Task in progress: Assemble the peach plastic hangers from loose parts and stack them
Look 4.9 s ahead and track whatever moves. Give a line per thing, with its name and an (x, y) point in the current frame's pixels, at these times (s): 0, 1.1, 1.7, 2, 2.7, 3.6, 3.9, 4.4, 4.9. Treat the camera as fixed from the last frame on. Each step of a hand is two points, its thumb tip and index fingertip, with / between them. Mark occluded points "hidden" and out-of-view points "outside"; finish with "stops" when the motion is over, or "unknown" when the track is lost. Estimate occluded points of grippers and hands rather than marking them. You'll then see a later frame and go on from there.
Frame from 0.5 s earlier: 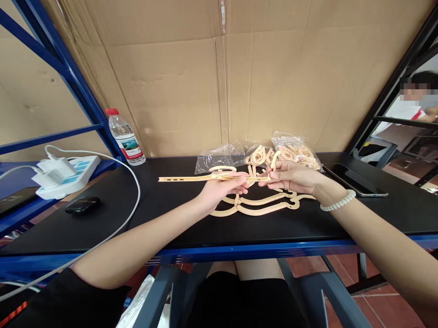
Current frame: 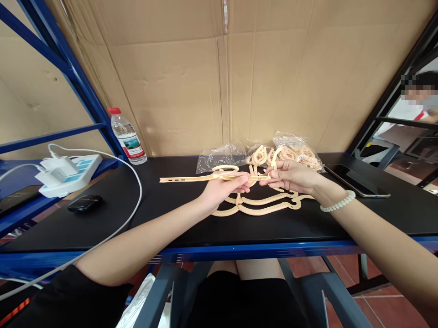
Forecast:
peach plastic hanger: (222, 177) (215, 171) (213, 169) (232, 168) (238, 190) (242, 204) stops
peach plastic hanger: (240, 208) (240, 208) (240, 208) (240, 208) (240, 208) (240, 208) (240, 208) (247, 212) (242, 213)
small peach hanger extension arm: (275, 158) (285, 154) (289, 152) (302, 151) (310, 178) (309, 195) (312, 198) hidden hidden
left hand: (252, 177)/(252, 176) (246, 171)/(248, 174) (245, 168)/(246, 170) (221, 159)/(224, 157) (209, 194)/(204, 191) (210, 212)/(212, 212) (215, 232)/(227, 194) (224, 214)/(237, 204) (220, 210)/(236, 208)
right hand: (269, 176)/(268, 174) (264, 171)/(264, 171) (287, 150)/(291, 151) (300, 148)/(303, 148) (307, 178)/(306, 176) (306, 202)/(303, 198) (303, 207)/(294, 194) (274, 228)/(265, 203) (269, 225)/(261, 214)

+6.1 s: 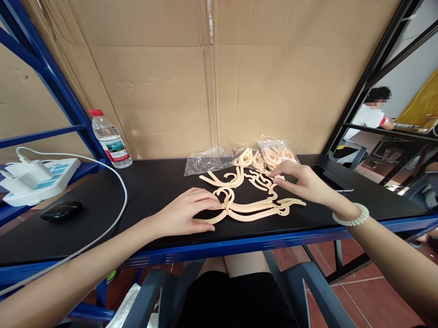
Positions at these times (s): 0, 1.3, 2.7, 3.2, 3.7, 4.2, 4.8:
peach plastic hanger: (223, 186) (229, 185) (239, 183) (230, 180) (220, 172) (215, 172) (210, 169)
left hand: (215, 229)/(224, 209) (212, 185)/(218, 185) (221, 175)/(227, 164) (232, 179)/(232, 171) (220, 168)/(220, 170) (229, 179)/(229, 177) (224, 176)/(224, 173)
right hand: (274, 181)/(269, 180) (259, 161)/(258, 165) (249, 168)/(253, 169) (248, 167)/(247, 162) (250, 175)/(249, 173) (251, 183)/(247, 178) (264, 180)/(276, 180)

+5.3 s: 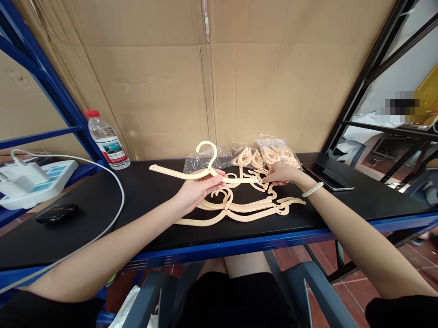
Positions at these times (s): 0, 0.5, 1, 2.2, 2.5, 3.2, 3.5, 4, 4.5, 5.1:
small peach hanger extension arm: (264, 177) (269, 172) (259, 154) (254, 162) (253, 161) (258, 159) (261, 156) (267, 154) (268, 156) (271, 150)
left hand: (224, 177)/(224, 175) (223, 177)/(224, 175) (223, 176)/(223, 173) (220, 176)/(220, 173) stops
right hand: (263, 183)/(274, 183) (266, 172)/(276, 171) (264, 159)/(271, 164) (253, 175)/(256, 176) (253, 178)/(254, 177) (247, 176)/(251, 174) (245, 175)/(252, 172) (246, 170)/(253, 167) (247, 170)/(251, 169) (266, 150)/(264, 152)

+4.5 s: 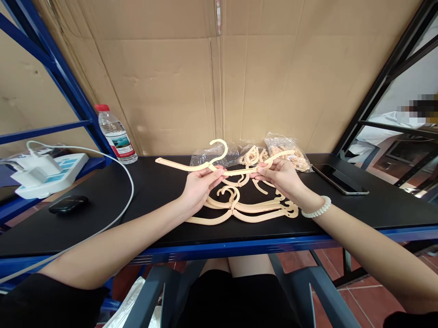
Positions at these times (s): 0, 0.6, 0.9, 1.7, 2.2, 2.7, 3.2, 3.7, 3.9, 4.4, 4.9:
peach plastic hanger: (210, 165) (213, 168) (209, 165) (234, 196) (233, 205) stops
small peach hanger extension arm: (279, 155) (282, 148) (282, 153) (305, 180) (302, 193) (301, 196) hidden hidden hidden hidden (299, 194)
left hand: (225, 170)/(223, 168) (226, 172)/(225, 170) (222, 170)/(222, 168) (203, 194)/(199, 190) (202, 206)/(201, 203) (204, 209)/(208, 203) (215, 240)/(223, 204) (214, 213)/(223, 206) (214, 211)/(223, 204) (213, 222)/(222, 200) (213, 180)/(223, 174)
right hand: (256, 169)/(260, 168) (277, 149)/(275, 151) (278, 152)/(278, 152) (304, 179)/(303, 178) (300, 195)/(300, 193) (299, 195)/(298, 195) (284, 220)/(274, 198) (274, 215)/(268, 203) (274, 213)/(266, 199) (273, 205)/(267, 194) (272, 168)/(269, 169)

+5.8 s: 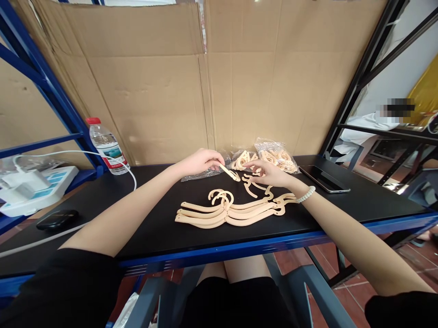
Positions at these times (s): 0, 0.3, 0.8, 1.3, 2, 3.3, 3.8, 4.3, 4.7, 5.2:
peach plastic hanger: (233, 176) (235, 177) (233, 162) (229, 161) (224, 162) (213, 179) (216, 179) (215, 178) stops
small peach hanger extension arm: hidden hidden hidden hidden hidden (250, 191) (250, 191) (250, 191) (251, 190) (243, 182)
left hand: (221, 164)/(224, 169) (222, 158)/(226, 162) (214, 164)/(216, 157) (205, 158)/(197, 152) (203, 153)/(220, 158) (219, 176)/(212, 175) (221, 178)/(215, 174) (220, 175)/(214, 173) stops
right hand: (250, 178)/(243, 169) (242, 185)/(231, 171) (248, 168)/(245, 168) (255, 164)/(239, 160) (246, 171)/(237, 169) (269, 193)/(263, 191) (271, 193)/(261, 190) (265, 187)/(260, 187) (247, 190)/(254, 189) (253, 187)/(253, 187)

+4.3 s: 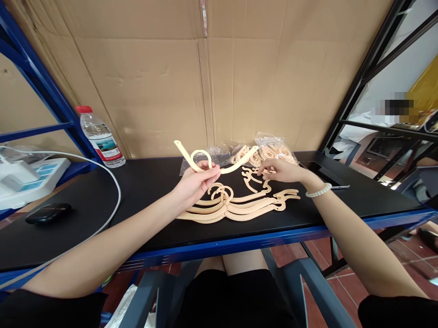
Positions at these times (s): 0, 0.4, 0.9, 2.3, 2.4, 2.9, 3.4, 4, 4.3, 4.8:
peach plastic hanger: (214, 172) (213, 172) (213, 172) (209, 182) stops
small peach hanger extension arm: (249, 186) (250, 186) (242, 177) (280, 152) (281, 153) (269, 152) (261, 158) (261, 157) (263, 156) (266, 155)
left hand: (219, 169)/(213, 167) (219, 169)/(213, 167) (217, 169)/(212, 166) (219, 182)/(209, 181) (218, 182)/(208, 180) (217, 183)/(207, 181) (216, 182)/(207, 182) stops
right hand: (265, 182)/(260, 182) (246, 185)/(253, 185) (252, 182)/(252, 183) (258, 161)/(260, 155) (258, 160)/(260, 156) (260, 163)/(262, 161) (255, 170)/(261, 173) (249, 174)/(257, 173) (248, 172)/(257, 172) (247, 168)/(257, 168)

